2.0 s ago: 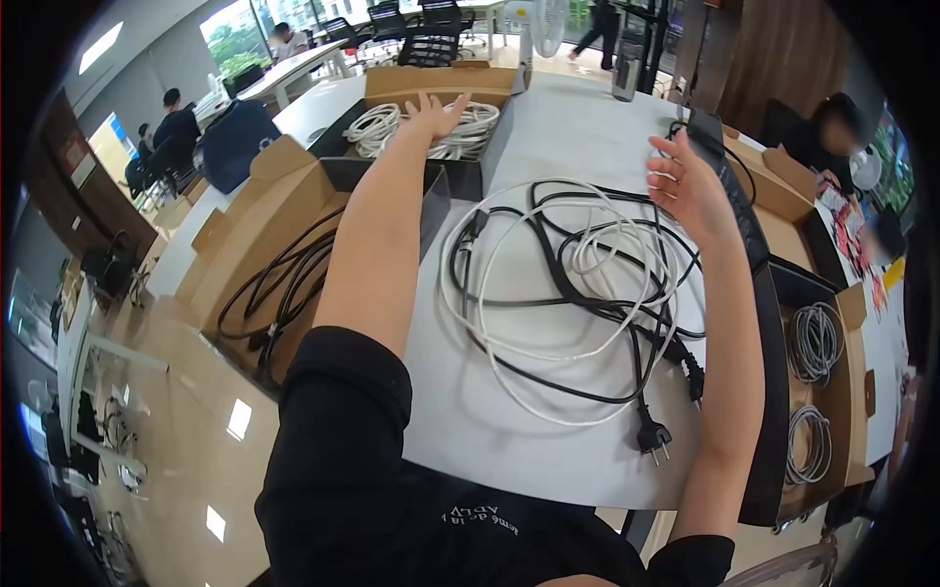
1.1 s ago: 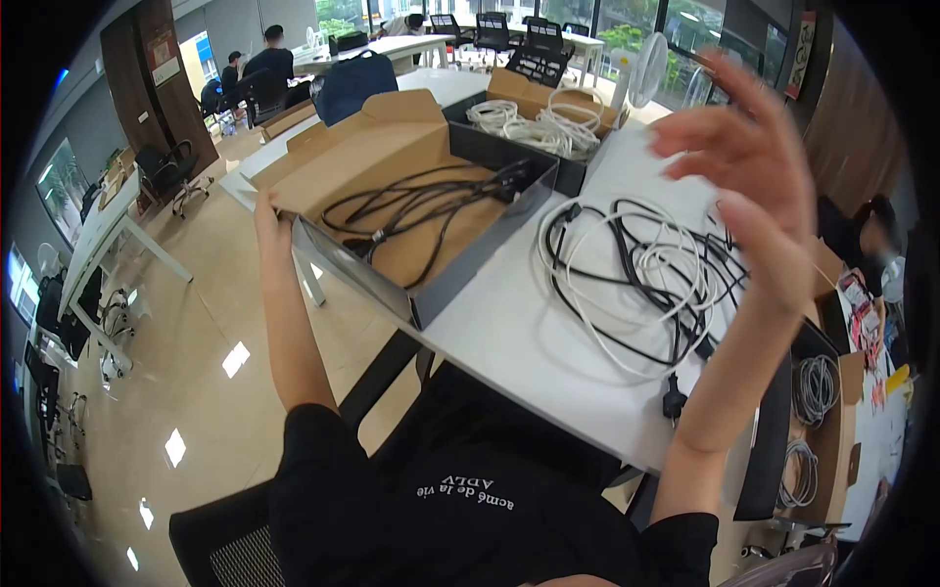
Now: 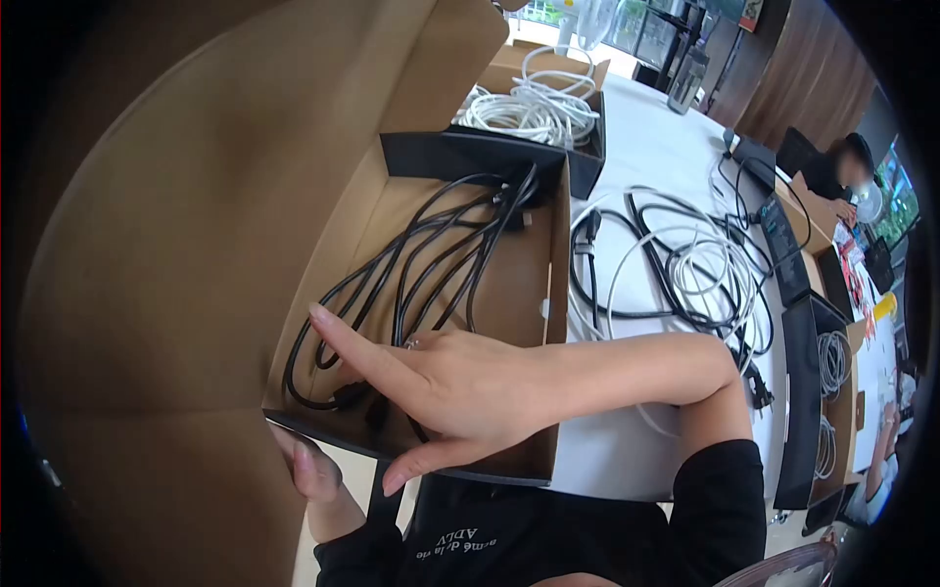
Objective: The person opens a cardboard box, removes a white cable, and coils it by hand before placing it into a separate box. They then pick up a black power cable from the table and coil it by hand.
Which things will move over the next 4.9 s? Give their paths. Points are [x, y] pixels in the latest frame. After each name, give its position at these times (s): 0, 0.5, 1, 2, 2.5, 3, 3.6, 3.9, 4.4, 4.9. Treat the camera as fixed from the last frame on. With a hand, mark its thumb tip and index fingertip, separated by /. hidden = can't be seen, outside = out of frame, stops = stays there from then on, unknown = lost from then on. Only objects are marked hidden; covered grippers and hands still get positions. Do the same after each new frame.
black cardboard box with hinged lid: [374, 279] [409, 279] [400, 277] [385, 286] [378, 295] [377, 287] [369, 279] [368, 274] [379, 275] [414, 262]
left hand: [294, 452]/[239, 410] [276, 432]/[232, 387] [264, 420]/[223, 374] [240, 429]/[200, 377] [221, 419]/[185, 362] [213, 407]/[178, 347] [202, 401]/[170, 337] [198, 391]/[171, 327] [202, 394]/[171, 325] [208, 421]/[164, 336]
right hand: [406, 491]/[334, 307] [387, 553]/[293, 371] [281, 472]/[293, 448] [293, 481]/[292, 452] [266, 469]/[244, 431] [303, 466]/[260, 435] [288, 453]/[277, 432] [284, 450]/[277, 430] [286, 481]/[285, 446] [297, 529]/[235, 440]

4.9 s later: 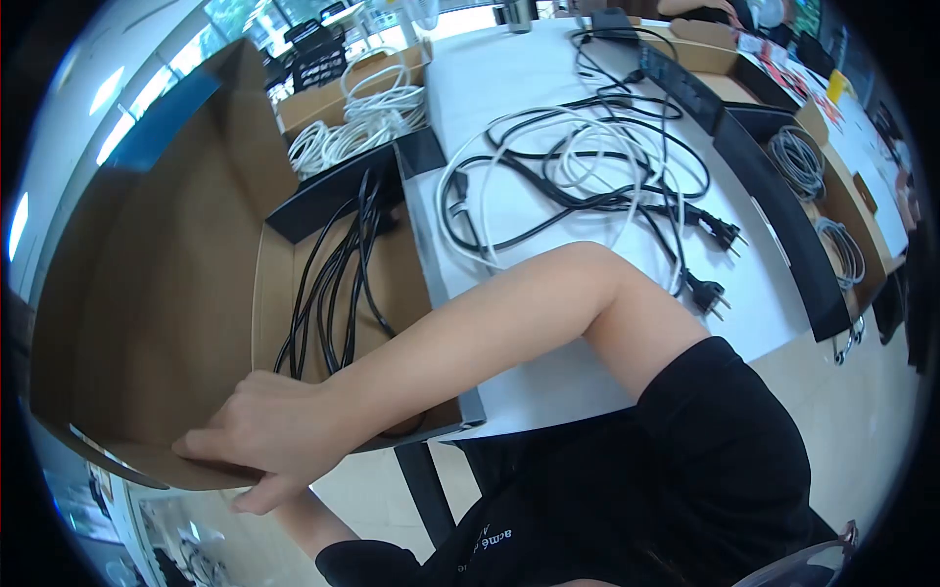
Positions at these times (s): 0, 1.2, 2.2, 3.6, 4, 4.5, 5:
black cardboard box with hinged lid: [286, 301] [289, 297] [305, 348] stops
long white cable: [573, 169] [573, 169] [573, 184] [679, 192] [660, 176] [689, 179] [662, 156]
left hand: [199, 454]/[169, 422] [157, 441]/[144, 435] [126, 521]/[59, 302] outside outside [715, 103]/[678, 101] outside
right hand: [254, 502]/[202, 449] [569, 101]/[538, 17] [587, 117]/[581, 115] outside outside outside outside

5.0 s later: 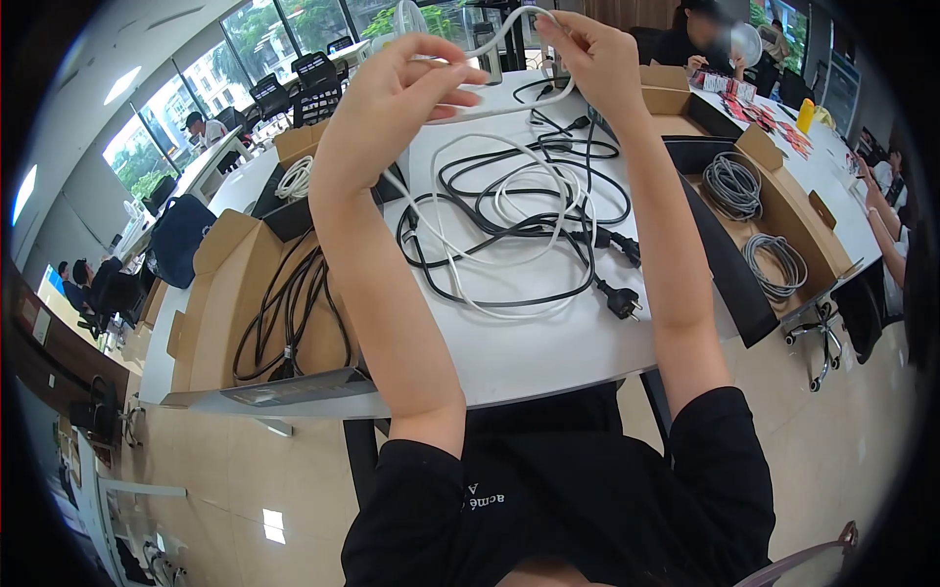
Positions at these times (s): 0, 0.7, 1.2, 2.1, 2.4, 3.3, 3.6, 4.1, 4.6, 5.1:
long white cable: [514, 176] [516, 189] [517, 177] [510, 172] [498, 172] [506, 160] [504, 150] [489, 135] [489, 138] [492, 126]
left hand: [464, 60]/[472, 70] [526, 113]/[520, 113] [479, 31]/[492, 41] [424, 49]/[451, 88] [418, 35]/[411, 77] [456, 75]/[458, 138] [426, 38]/[438, 73] [462, 47]/[473, 43] [486, 51]/[506, 55] [434, 15]/[448, 58]
right hand: [542, 28]/[546, 18] [518, 43]/[520, 34] [514, 46]/[510, 39] [498, 58]/[500, 59] [486, 62]/[490, 63] [567, 26]/[561, 9] [553, 40]/[539, 20] [514, 60]/[500, 38] [509, 40]/[515, 17] [510, 54]/[514, 47]

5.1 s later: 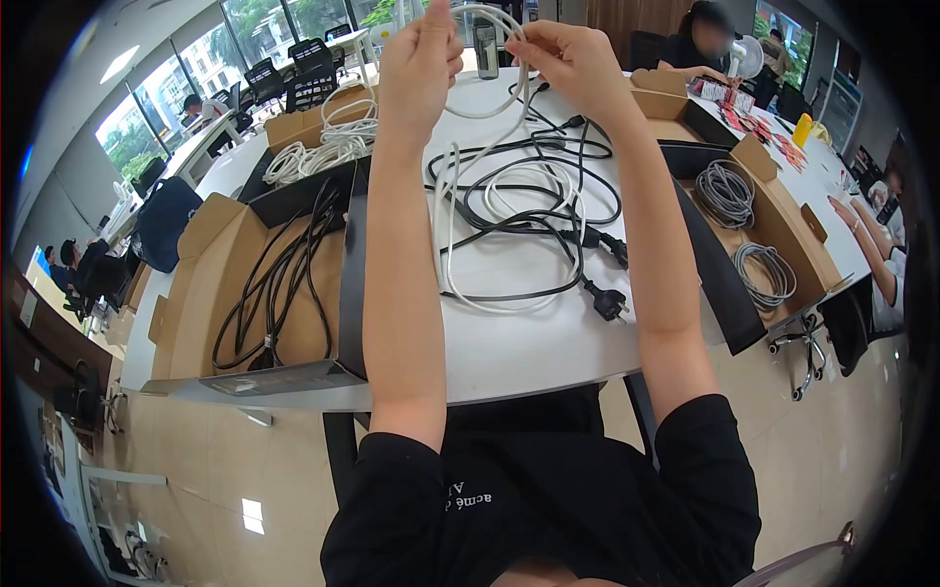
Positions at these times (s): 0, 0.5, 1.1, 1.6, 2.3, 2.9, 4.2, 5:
long white cable: [488, 117] [523, 131] [523, 145] [587, 121] [519, 97] [503, 83] [513, 100] [501, 121]
left hand: [437, 1]/[448, 46] [427, 2]/[467, 41] [459, 6]/[467, 28] [644, 152]/[562, 168] [433, 43]/[468, 46] [447, 38]/[464, 58] [500, 64]/[474, 75] [461, 50]/[456, 66]
right hand: [512, 46]/[515, 40] [589, 54]/[553, 67] outside/[583, 6] [695, 5]/[676, 5] [576, 5]/[564, 28] [539, 25]/[525, 55] [501, 64]/[506, 13] [506, 83]/[516, 55]

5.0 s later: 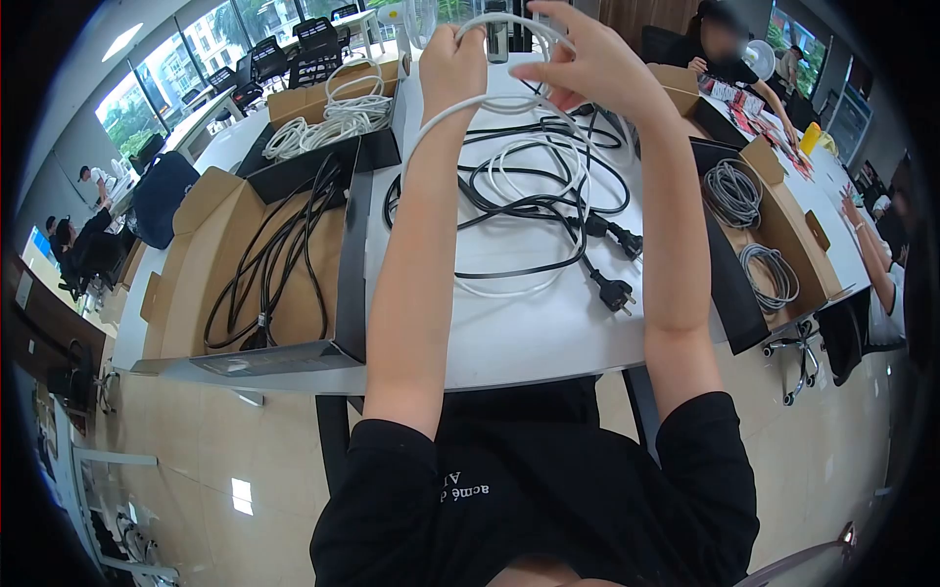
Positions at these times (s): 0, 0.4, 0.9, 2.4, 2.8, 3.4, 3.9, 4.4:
long white cable: [517, 100] [536, 98] [565, 68] [438, 40] [539, 55] [574, 57] [431, 91] [443, 89]
left hand: [479, 26]/[472, 43] [464, 16]/[483, 29] [499, 75]/[476, 38] [354, 35]/[399, 39] [500, 18]/[531, 49] [482, 13]/[542, 81] [377, 8]/[448, 52] [440, 33]/[429, 57]
right hand: [527, 60]/[537, 34] [595, 11]/[569, 49] outside/[648, 25] [478, 102]/[471, 52] [578, 9]/[553, 9] [637, 1]/[604, 3] [466, 114]/[464, 114] [464, 151]/[476, 130]

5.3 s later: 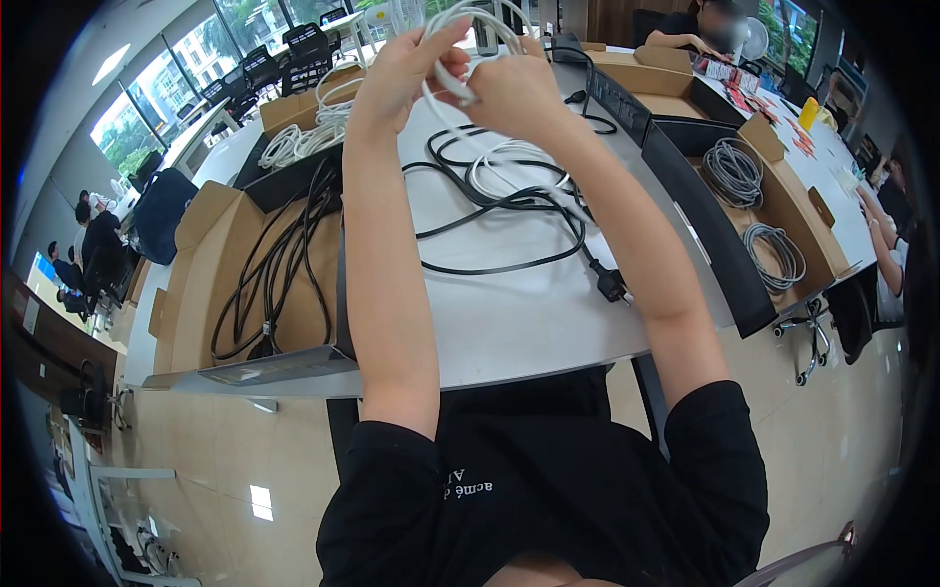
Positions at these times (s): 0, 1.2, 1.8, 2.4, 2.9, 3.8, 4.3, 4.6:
long white cable: [458, 59] [463, 78] [469, 78] [557, 37] [551, 45] [446, 23] [436, 51] [494, 82]
left hand: [460, 23]/[465, 44] [461, 35]/[466, 53] [462, 37]/[451, 52] [608, 68]/outside [579, 63]/[540, 32] [374, 3]/outside [316, 16]/[314, 38] [464, 53]/[461, 49]
right hand: [465, 97]/[495, 102] [441, 80]/[464, 101] [427, 118]/[457, 120] outside [522, 3]/outside [501, 43]/outside outside outside

